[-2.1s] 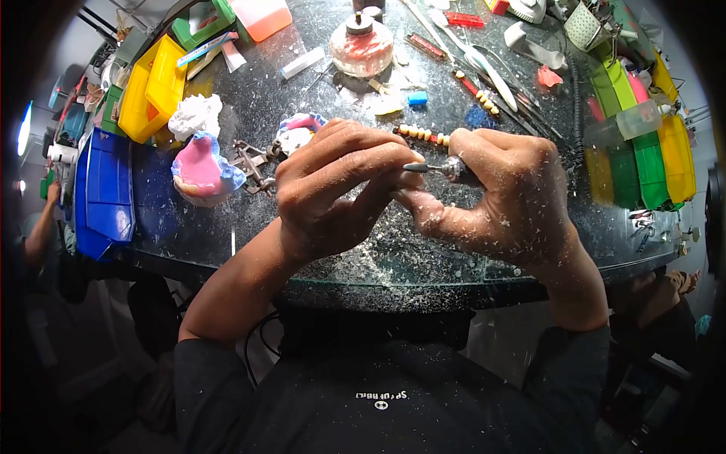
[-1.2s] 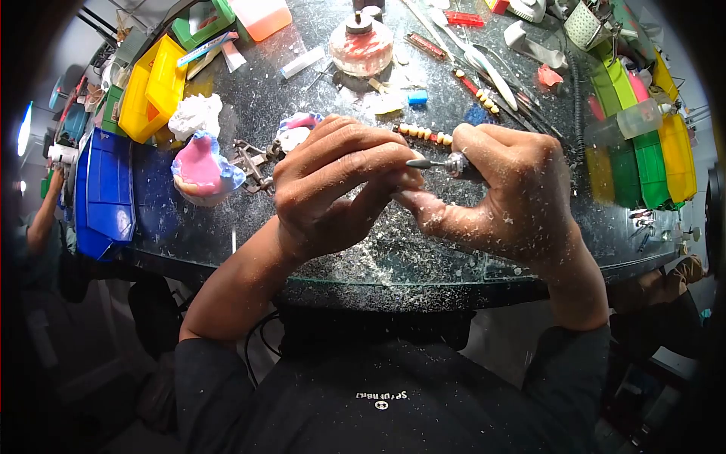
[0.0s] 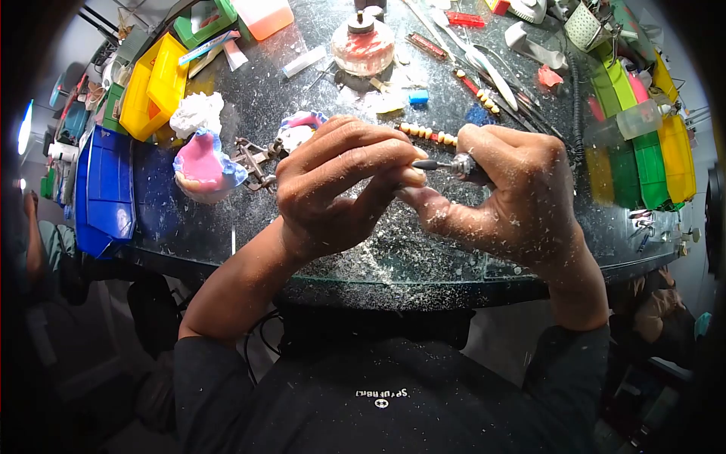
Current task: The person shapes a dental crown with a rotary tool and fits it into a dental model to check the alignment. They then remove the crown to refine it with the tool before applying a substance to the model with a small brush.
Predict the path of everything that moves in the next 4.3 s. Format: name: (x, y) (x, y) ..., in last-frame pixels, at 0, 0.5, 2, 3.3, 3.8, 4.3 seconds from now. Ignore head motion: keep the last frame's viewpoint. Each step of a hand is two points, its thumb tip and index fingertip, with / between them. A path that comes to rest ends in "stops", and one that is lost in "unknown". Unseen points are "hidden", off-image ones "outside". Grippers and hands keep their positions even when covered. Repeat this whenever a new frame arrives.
rotary grinding handpiece: (466, 167) (462, 167) (465, 170) (468, 175) (469, 170) (529, 60)
right hand: (418, 204)/(474, 171) (414, 206)/(472, 169) (420, 208)/(479, 172) (422, 208)/(482, 174) (420, 215)/(485, 176) (485, 78)/(522, 74)

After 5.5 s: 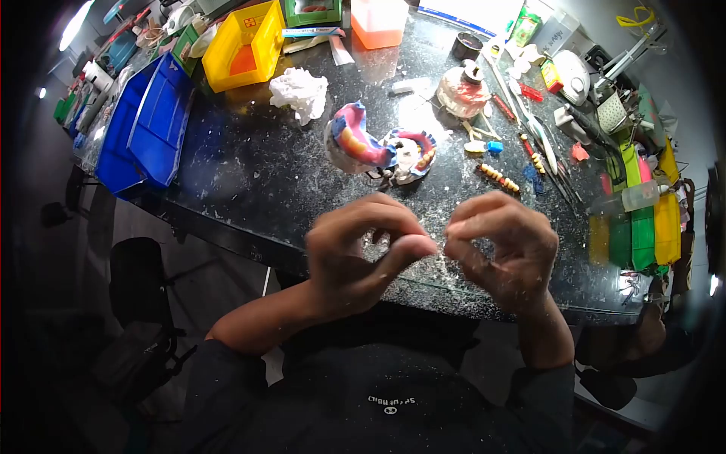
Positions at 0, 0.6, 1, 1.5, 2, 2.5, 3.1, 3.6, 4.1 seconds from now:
small ivory dental crown: hidden (401, 152) (371, 148) (368, 149) (370, 150) (369, 151) (370, 151) (401, 131) (425, 117)
dental model on hinged articulator: (380, 150) (375, 150) (368, 147) (366, 148) (366, 147) (366, 147) (371, 147) (390, 130) (419, 170)
left hand: (432, 250)/(422, 231) (339, 144)/(348, 104) (342, 148)/(345, 104) (341, 150)/(343, 106) (343, 151)/(345, 105) (348, 156)/(347, 108) (344, 146)/(351, 109) (345, 50)/(385, 57) (420, 88)/(430, 138)
right hand: (446, 251)/(457, 236) (407, 161)/(403, 135) (365, 167)/(370, 141) (365, 167)/(367, 139) (369, 166)/(372, 143) (369, 170)/(371, 145) (365, 172)/(374, 133) (437, 236)/(474, 144) (457, 203)/(469, 181)

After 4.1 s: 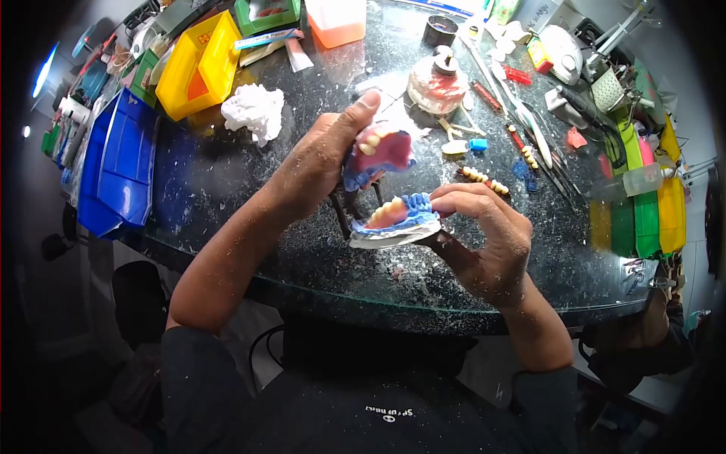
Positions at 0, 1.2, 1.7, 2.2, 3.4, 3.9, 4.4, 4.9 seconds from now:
small ivory dental crown: (380, 132) (382, 224) (370, 241) (365, 250) (329, 227) (330, 224) hidden hidden
dental model on hinged articulator: (386, 187) (369, 228) (363, 241) (359, 249) (337, 208) (339, 206) (347, 191) (362, 170)
left hand: (369, 98)/(394, 151) (377, 142)/(399, 195) (386, 171)/(397, 210) (388, 187)/(395, 220) (242, 209)/(316, 161) (250, 208)/(316, 160) (268, 129)/(333, 134) (351, 106)/(372, 100)
right hand: (425, 234)/(439, 206) (396, 263)/(415, 243) (392, 276)/(407, 263) (390, 278)/(402, 266) (327, 247)/(328, 226) (329, 245)/(331, 224) (342, 287)/(386, 197) (586, 151)/(588, 146)

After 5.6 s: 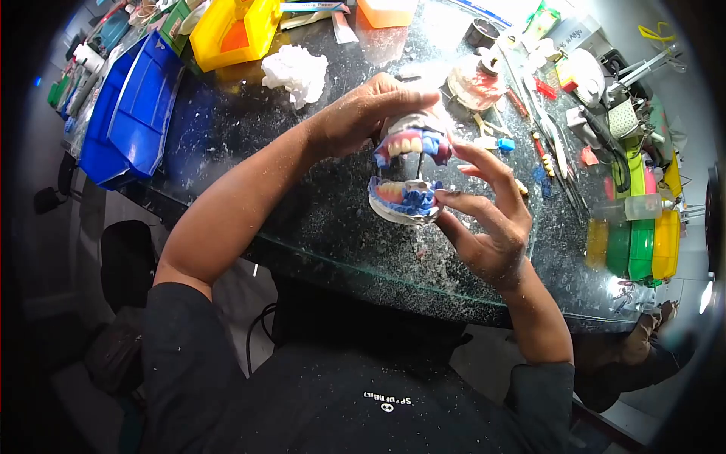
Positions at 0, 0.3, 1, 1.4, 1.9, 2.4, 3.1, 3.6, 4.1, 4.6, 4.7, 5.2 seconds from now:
small ivory dental crown: (416, 145) (407, 175) (406, 187) (413, 180) (405, 197) (396, 207) hidden hidden (375, 188) stops
dental model on hinged articulator: (408, 168) (402, 182) (398, 188) (397, 185) (394, 194) (395, 201) (412, 161) (385, 168) (385, 185) stops
left hand: (425, 96)/(436, 133) (435, 114)/(437, 148) (437, 125)/(435, 157) (440, 120)/(431, 153) (440, 133)/(431, 163) (437, 136)/(436, 166) (401, 71)/(419, 92) (286, 154)/(341, 131) (302, 179)/(371, 142) (297, 175)/(366, 141) (295, 177)/(365, 142) (302, 178)/(370, 143)
right hand: (435, 214)/(442, 195) (429, 219)/(438, 205) (425, 226)/(432, 206) (423, 227)/(432, 203) (422, 229)/(431, 212) (425, 234)/(435, 220) (451, 206)/(454, 188) (430, 233)/(456, 189) (363, 212)/(377, 183) (370, 211)/(375, 181) stops

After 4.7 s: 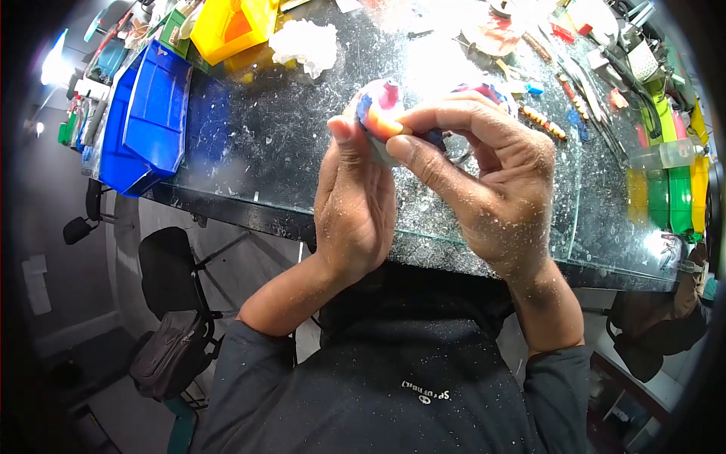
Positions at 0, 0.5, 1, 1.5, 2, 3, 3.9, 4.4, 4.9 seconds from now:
small ivory dental crown: (403, 128) (406, 130) (402, 131) hidden hidden (425, 79) (453, 117) hidden hidden
dental model on hinged articulator: (411, 124) (412, 125) (411, 124) (422, 117) (424, 99) (438, 116) (431, 128) (431, 132) (441, 211)
left hand: (316, 130)/(386, 88) (323, 129)/(391, 88) (319, 130)/(388, 91) (308, 99)/(355, 72) (381, 5)/(411, 35) (419, 28)/(432, 55) (429, 27)/(453, 107) (412, 18)/(439, 81) (479, 97)/(486, 144)
right hand: (402, 155)/(402, 121) (406, 152)/(406, 121) (399, 157)/(399, 119) (515, 123)/(526, 65) (485, 142)/(487, 114) (477, 170)/(496, 137) (473, 176)/(482, 142) (467, 193)/(483, 158) (472, 170)/(464, 120)

